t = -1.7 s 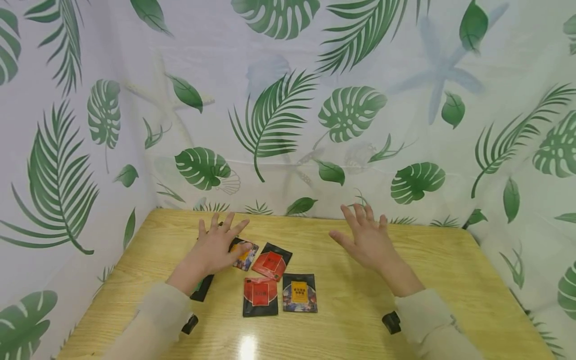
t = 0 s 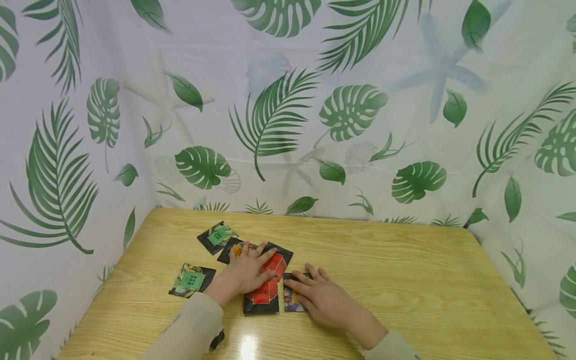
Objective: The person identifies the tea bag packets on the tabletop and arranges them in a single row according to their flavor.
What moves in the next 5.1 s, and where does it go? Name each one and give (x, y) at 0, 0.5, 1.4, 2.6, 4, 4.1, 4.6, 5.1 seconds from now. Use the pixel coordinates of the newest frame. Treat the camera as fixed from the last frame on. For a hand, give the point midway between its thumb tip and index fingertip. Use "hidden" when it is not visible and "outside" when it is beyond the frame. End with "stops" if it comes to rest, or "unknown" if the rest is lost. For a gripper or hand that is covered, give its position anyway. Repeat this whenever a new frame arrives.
yellow-label tea bag packet: (300, 291) (299, 291) (299, 285) (313, 273) (346, 242) stops
right hand: (300, 279) (305, 275) (307, 275) (318, 261) (347, 234) stops

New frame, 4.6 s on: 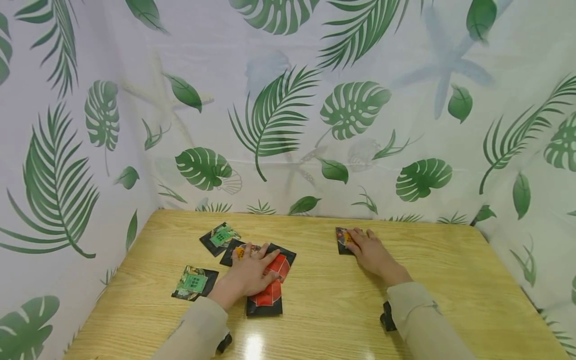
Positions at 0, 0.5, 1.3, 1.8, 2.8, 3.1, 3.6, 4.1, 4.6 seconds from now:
yellow-label tea bag packet: (240, 254) (240, 254) (245, 256) (243, 260) (252, 250) (258, 245) (267, 240) (281, 239) (297, 240)
left hand: (289, 254) (291, 256) (260, 246) (255, 247) (269, 241) (274, 236) (283, 231) (294, 231) (310, 231)

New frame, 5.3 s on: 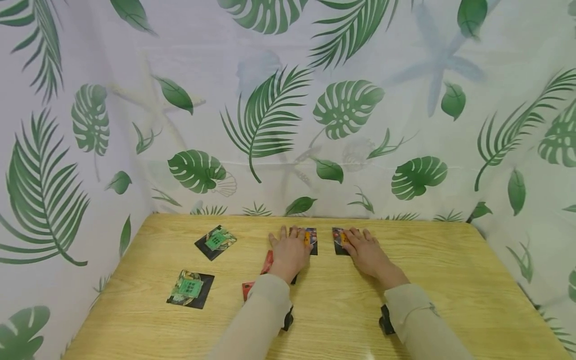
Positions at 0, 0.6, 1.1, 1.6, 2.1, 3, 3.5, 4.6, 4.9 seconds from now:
yellow-label tea bag packet: (304, 241) (312, 241) (315, 241) stops
red tea bag packet: (256, 299) (256, 299) (256, 299) (256, 299) (256, 299) (256, 299) (256, 299) (269, 298) (269, 298)

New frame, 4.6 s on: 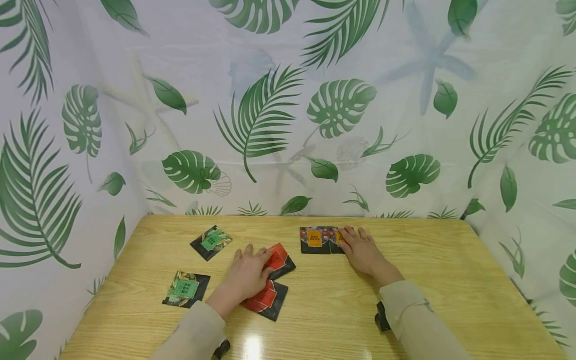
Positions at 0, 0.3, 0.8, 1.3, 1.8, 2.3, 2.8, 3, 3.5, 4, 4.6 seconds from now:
red tea bag packet: (276, 263) (274, 259) (276, 257) (278, 250) (281, 247) (283, 245) (284, 243) (285, 243) (286, 241) hidden hidden
left hand: (283, 253) (280, 248) (283, 248) (286, 241) (289, 238) (293, 237) unknown

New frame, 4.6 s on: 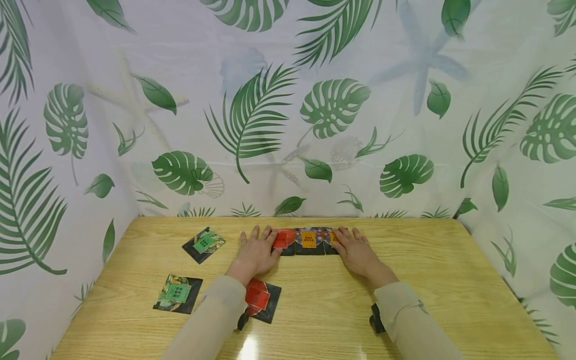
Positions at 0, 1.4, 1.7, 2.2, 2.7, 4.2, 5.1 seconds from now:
red tea bag packet: (258, 300) (258, 300) (258, 300) (258, 298) (253, 293) (244, 275) (243, 266)

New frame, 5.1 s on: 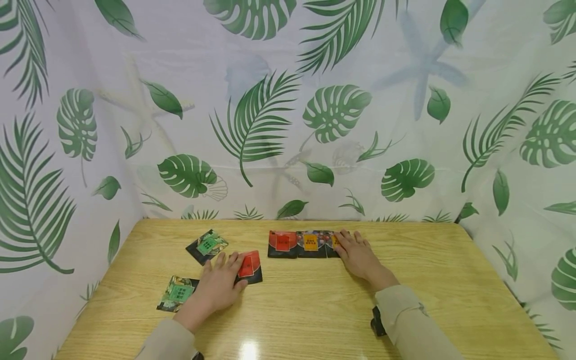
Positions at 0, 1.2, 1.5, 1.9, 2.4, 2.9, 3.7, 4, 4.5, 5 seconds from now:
red tea bag packet: (246, 268) (247, 255) (247, 252) (249, 249) (250, 247) (252, 245) stops

